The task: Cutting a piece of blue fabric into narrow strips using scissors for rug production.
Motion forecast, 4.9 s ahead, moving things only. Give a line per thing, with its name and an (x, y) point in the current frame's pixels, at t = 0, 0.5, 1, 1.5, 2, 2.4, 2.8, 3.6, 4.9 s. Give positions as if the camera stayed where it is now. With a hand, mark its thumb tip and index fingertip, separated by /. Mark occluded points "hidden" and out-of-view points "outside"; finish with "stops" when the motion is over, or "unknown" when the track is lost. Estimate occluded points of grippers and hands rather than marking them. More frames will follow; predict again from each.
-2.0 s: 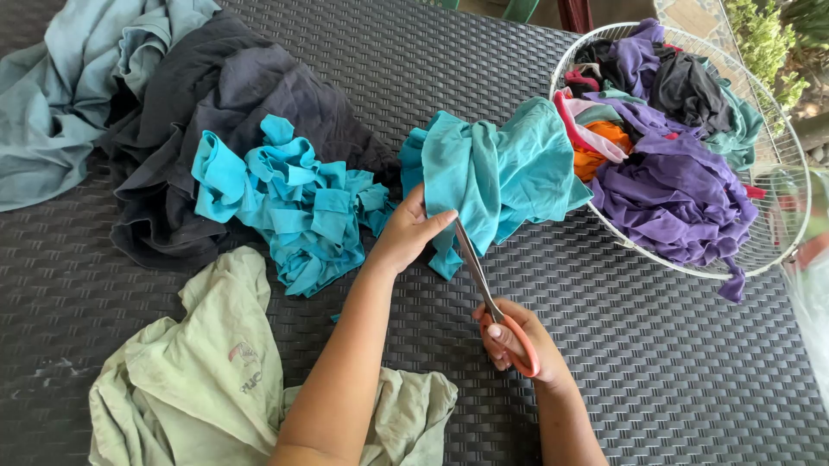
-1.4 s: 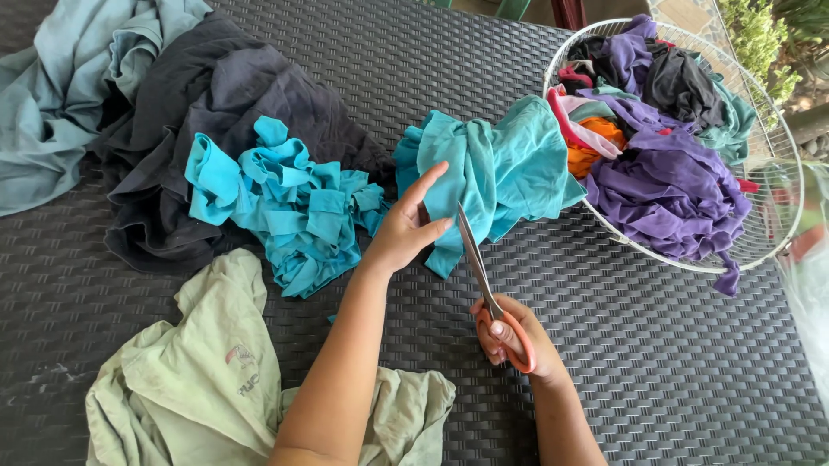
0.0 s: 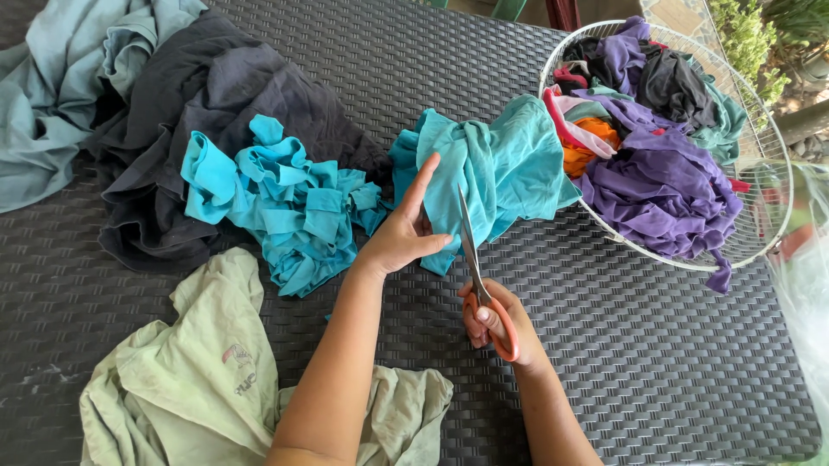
orange-handled scissors: (481, 291) (481, 292) (477, 300) (479, 298) (478, 290) (477, 287) (477, 290) (514, 174) (559, 268)
turquoise fabric piece: (484, 173) (484, 173) (483, 173) (482, 172) (483, 172) (483, 171) (483, 172) (463, 194) (488, 227)
left hand: (448, 244)/(438, 156) (447, 243)/(436, 155) (441, 215)/(433, 160) (451, 226)/(447, 169) (452, 235)/(448, 169) (454, 236)/(450, 168) (453, 235)/(449, 169) (407, 223)/(424, 216) (439, 224)/(447, 201)
right hand: (481, 311)/(463, 296) (477, 310)/(463, 298) (467, 320)/(461, 306) (477, 314)/(462, 305) (477, 306)/(459, 297) (476, 303)/(460, 293) (465, 301)/(460, 295) (486, 197)/(509, 174) (560, 286)/(573, 278)

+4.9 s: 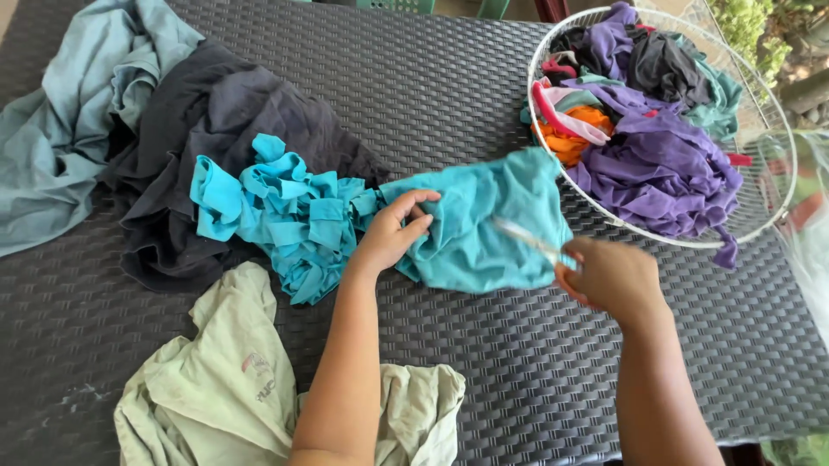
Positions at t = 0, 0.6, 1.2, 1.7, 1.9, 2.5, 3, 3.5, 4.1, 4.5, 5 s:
orange-handled scissors: (554, 255) (561, 273) (535, 260) (505, 228) (529, 234) (544, 256) (528, 247) (498, 303) (485, 313) (484, 317) (483, 322)
turquoise fabric piece: (479, 220) (478, 205) (476, 205) (471, 204) (469, 197) (472, 209) (475, 201) stops
left hand: (431, 222)/(438, 199) (436, 238)/(431, 233) (445, 251)/(442, 238) (437, 246)/(422, 248) (398, 186)/(400, 184) (407, 192)/(415, 201) (435, 223)/(436, 219) (424, 209)/(433, 198) (423, 220)/(425, 191) (420, 247)/(422, 197) (416, 240)/(421, 193)
right hand: (556, 273)/(570, 264) (560, 288)/(568, 273) (535, 276)/(551, 255) (498, 241)/(517, 222) (515, 260)/(537, 236) (529, 275)/(553, 259) (513, 264)/(535, 252) (495, 324)/(483, 302) (480, 335)/(471, 321) (480, 337)/(469, 324) (481, 343)/(472, 331)

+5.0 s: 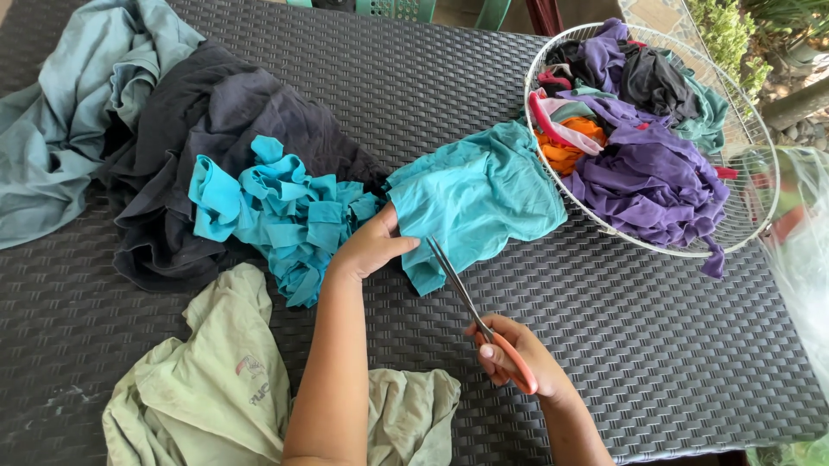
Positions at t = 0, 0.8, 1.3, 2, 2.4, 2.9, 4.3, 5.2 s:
orange-handled scissors: (482, 326) (468, 315) (466, 316) (466, 313) (468, 313) (467, 314) (470, 321) (471, 308)
left hand: (416, 243)/(422, 197) (431, 253)/(431, 193) (439, 258)/(434, 190) (441, 260)/(436, 190) (436, 241)/(434, 197) (437, 243)/(431, 187) (436, 239)/(437, 204) (449, 248)/(440, 188)
right hand: (480, 347)/(470, 334) (465, 331)/(451, 323) (457, 330)/(448, 317) (460, 330)/(451, 318) (461, 332)/(453, 319) (463, 331)/(451, 319) (460, 340)/(454, 326) (466, 324)/(453, 311)

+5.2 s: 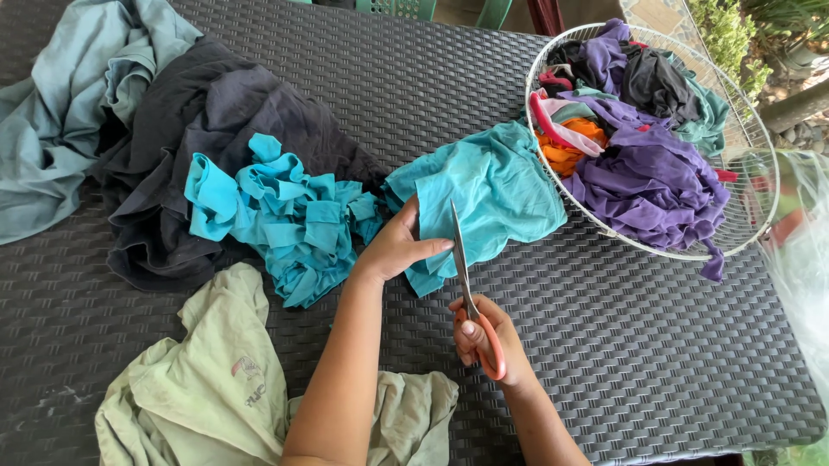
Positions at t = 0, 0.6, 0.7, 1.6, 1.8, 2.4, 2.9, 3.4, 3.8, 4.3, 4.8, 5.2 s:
orange-handled scissors: (470, 307) (472, 299) (472, 299) (485, 330) (482, 324) (474, 302) (472, 300) (476, 292) (478, 298) (494, 324) (484, 297) (481, 287)
left hand: (449, 247)/(440, 186) (453, 254)/(442, 186) (452, 256)/(443, 188) (455, 246)/(458, 215) (452, 245)/(452, 199) (453, 240)/(441, 181) (455, 241)/(442, 179) (457, 248)/(440, 180) (458, 250)/(445, 184) (456, 236)/(458, 222) (452, 228)/(445, 189) (457, 227)/(449, 187)
right hand: (465, 323)/(453, 310) (466, 313)/(454, 303) (467, 312)/(454, 302) (472, 346)/(467, 336) (473, 336)/(465, 328) (469, 315)/(456, 305) (463, 313)/(453, 303) (472, 305)/(455, 295) (474, 312)/(459, 305) (485, 337)/(477, 330) (488, 312)/(467, 304) (481, 304)/(463, 293)

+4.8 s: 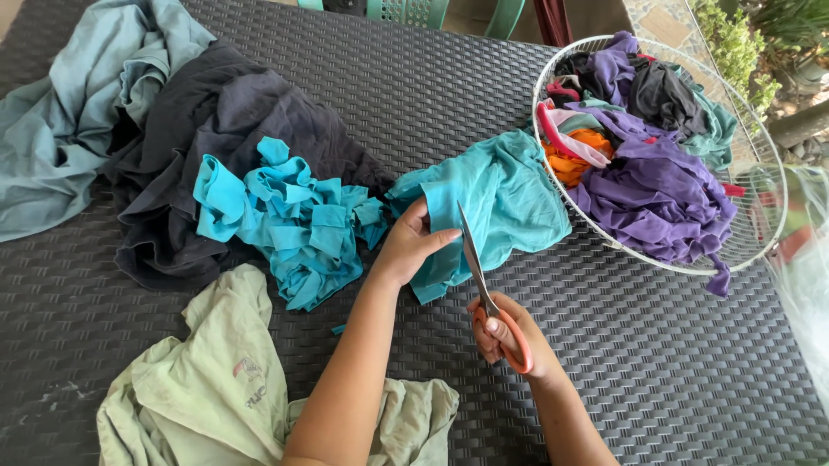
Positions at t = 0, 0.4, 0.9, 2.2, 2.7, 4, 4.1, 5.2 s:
orange-handled scissors: (488, 304) (485, 294) (485, 291) (507, 321) (539, 314) (509, 310) (505, 312) (500, 307)
turquoise fabric piece: (482, 206) (485, 203) (487, 197) (484, 207) (480, 209) (487, 191) (481, 189) (475, 194)
left hand: (457, 234)/(452, 196) (462, 234)/(455, 194) (468, 236)/(460, 189) (437, 207)/(445, 206) (446, 216)/(458, 205) (445, 208)/(451, 212) (435, 197)/(443, 199) (438, 234)/(442, 215)
right hand: (492, 320)/(471, 311) (485, 311)/(467, 299) (486, 307)/(466, 295) (501, 341)/(501, 327) (537, 332)/(543, 308) (522, 332)/(491, 309) (519, 339)/(488, 315) (505, 324)/(486, 314)

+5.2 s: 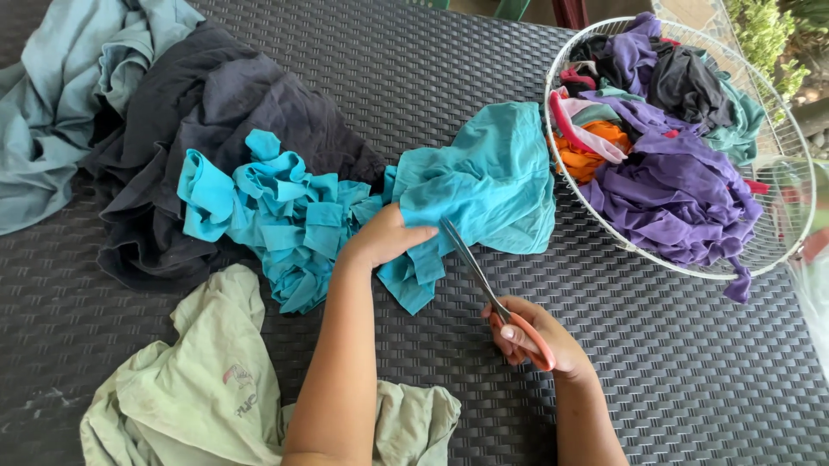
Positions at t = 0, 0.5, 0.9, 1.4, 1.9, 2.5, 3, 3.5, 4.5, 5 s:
orange-handled scissors: (500, 309) (498, 314) (494, 312) (498, 306) (534, 298) (519, 271) (519, 271) (516, 278) (506, 305) (505, 310)
left hand: (436, 232)/(440, 211) (421, 247)/(419, 236) (414, 214)/(424, 224) (423, 288)/(410, 243) (416, 228)/(423, 232) (410, 217)/(400, 201) (433, 198)/(454, 202) (426, 207)/(438, 215) (404, 189)/(430, 197) (427, 243)/(429, 196)
right hand: (505, 329)/(486, 316) (503, 336)/(484, 321) (500, 334)/(481, 322) (502, 321)/(486, 318) (543, 318)/(513, 308) (515, 281)/(505, 278) (517, 282)/(501, 280) (513, 287)/(501, 281) (505, 339)/(494, 310) (508, 340)/(492, 315)

